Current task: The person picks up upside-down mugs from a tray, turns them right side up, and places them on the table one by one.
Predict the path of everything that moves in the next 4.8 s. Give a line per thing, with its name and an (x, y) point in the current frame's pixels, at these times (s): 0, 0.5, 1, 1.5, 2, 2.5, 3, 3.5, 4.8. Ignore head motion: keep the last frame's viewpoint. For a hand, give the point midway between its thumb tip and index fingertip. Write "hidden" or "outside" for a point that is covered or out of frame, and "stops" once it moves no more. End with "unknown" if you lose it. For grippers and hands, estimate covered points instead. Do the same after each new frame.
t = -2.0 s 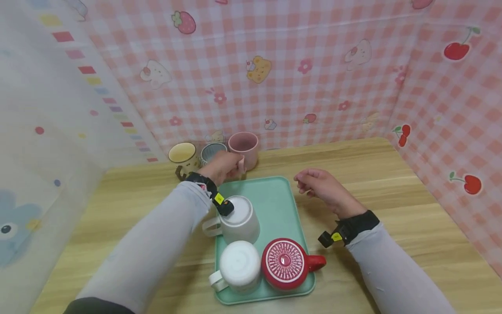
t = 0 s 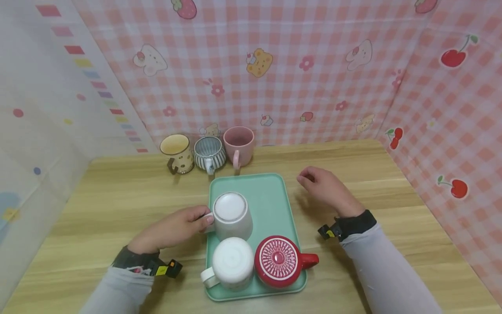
tall white ribbed mug: (232, 215) (234, 216) (238, 214) (235, 202) (244, 178) (254, 155) (244, 142) (248, 146) (259, 151)
left hand: (214, 218) (217, 220) (220, 219) (216, 207) (220, 185) (229, 168) (225, 165) (230, 171) (267, 185)
right hand: (295, 177) (295, 181) (292, 183) (291, 183) (290, 184) (289, 184) (286, 186) (269, 185) (271, 184)

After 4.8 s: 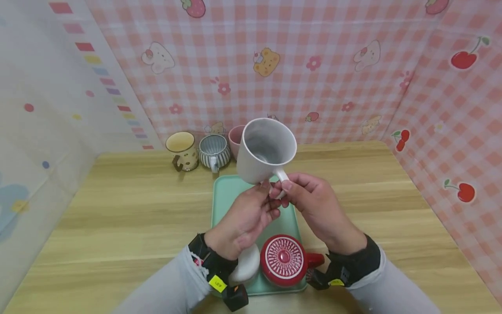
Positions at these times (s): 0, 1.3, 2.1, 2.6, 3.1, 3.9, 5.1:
tall white ribbed mug: (265, 151) (278, 143) (275, 144) (272, 143) stops
left hand: (272, 184) (216, 192) (205, 194) stops
right hand: (276, 184) (289, 168) (281, 159) (275, 160) (271, 158) (281, 166) (305, 255)

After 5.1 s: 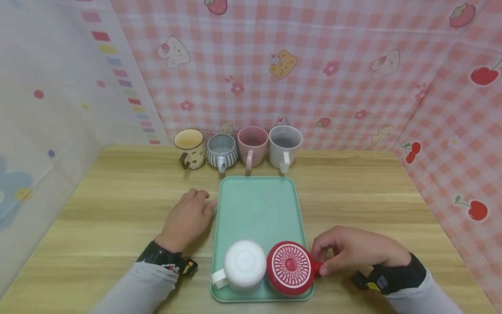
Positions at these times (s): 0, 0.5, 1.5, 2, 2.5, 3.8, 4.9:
red mug: (290, 268) (288, 268) (288, 267) (285, 255) (286, 235) (269, 177) (264, 166)
right hand: (313, 264) (312, 267) (311, 265) (308, 253) (309, 233) (293, 187) (289, 180)

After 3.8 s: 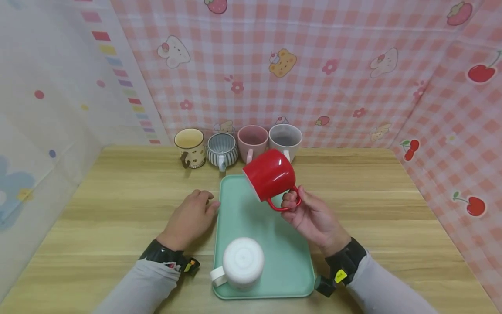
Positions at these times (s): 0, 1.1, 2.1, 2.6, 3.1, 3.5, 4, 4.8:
red mug: (270, 175) (264, 165) (271, 155) (272, 164) (271, 168) (275, 164) (304, 141) (317, 149)
left hand: (216, 199) (263, 205) (264, 187) (263, 184) (261, 186) (266, 181) (299, 155) (318, 156)
right hand: (293, 185) (289, 178) (280, 184) (266, 196) (263, 203) (274, 217) (300, 212) (309, 218)

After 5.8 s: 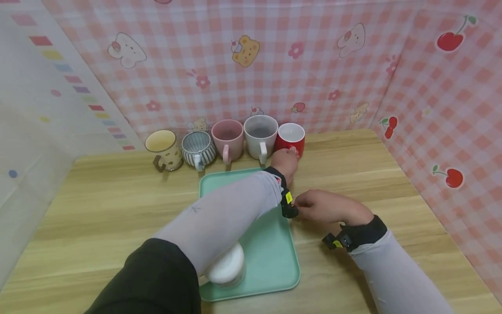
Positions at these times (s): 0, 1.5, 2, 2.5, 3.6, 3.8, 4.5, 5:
left hand: (292, 149) (267, 139) (212, 164) (200, 186) (206, 249) (202, 263) (203, 272) (199, 263)

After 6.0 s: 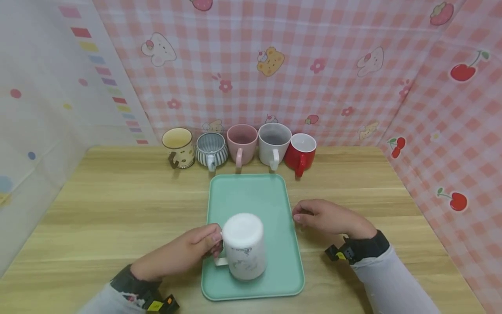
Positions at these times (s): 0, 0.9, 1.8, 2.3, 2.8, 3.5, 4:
white printed mug with steel lining: (245, 246) (260, 201) (249, 190) (249, 187) (254, 188) (258, 190) (267, 183)
left hand: (221, 239) (232, 202) (227, 199) (233, 201) (250, 211) (259, 219) (257, 217)
right hand: (291, 217) (288, 219) (258, 228) (255, 218) (261, 209) (267, 207) (277, 201)

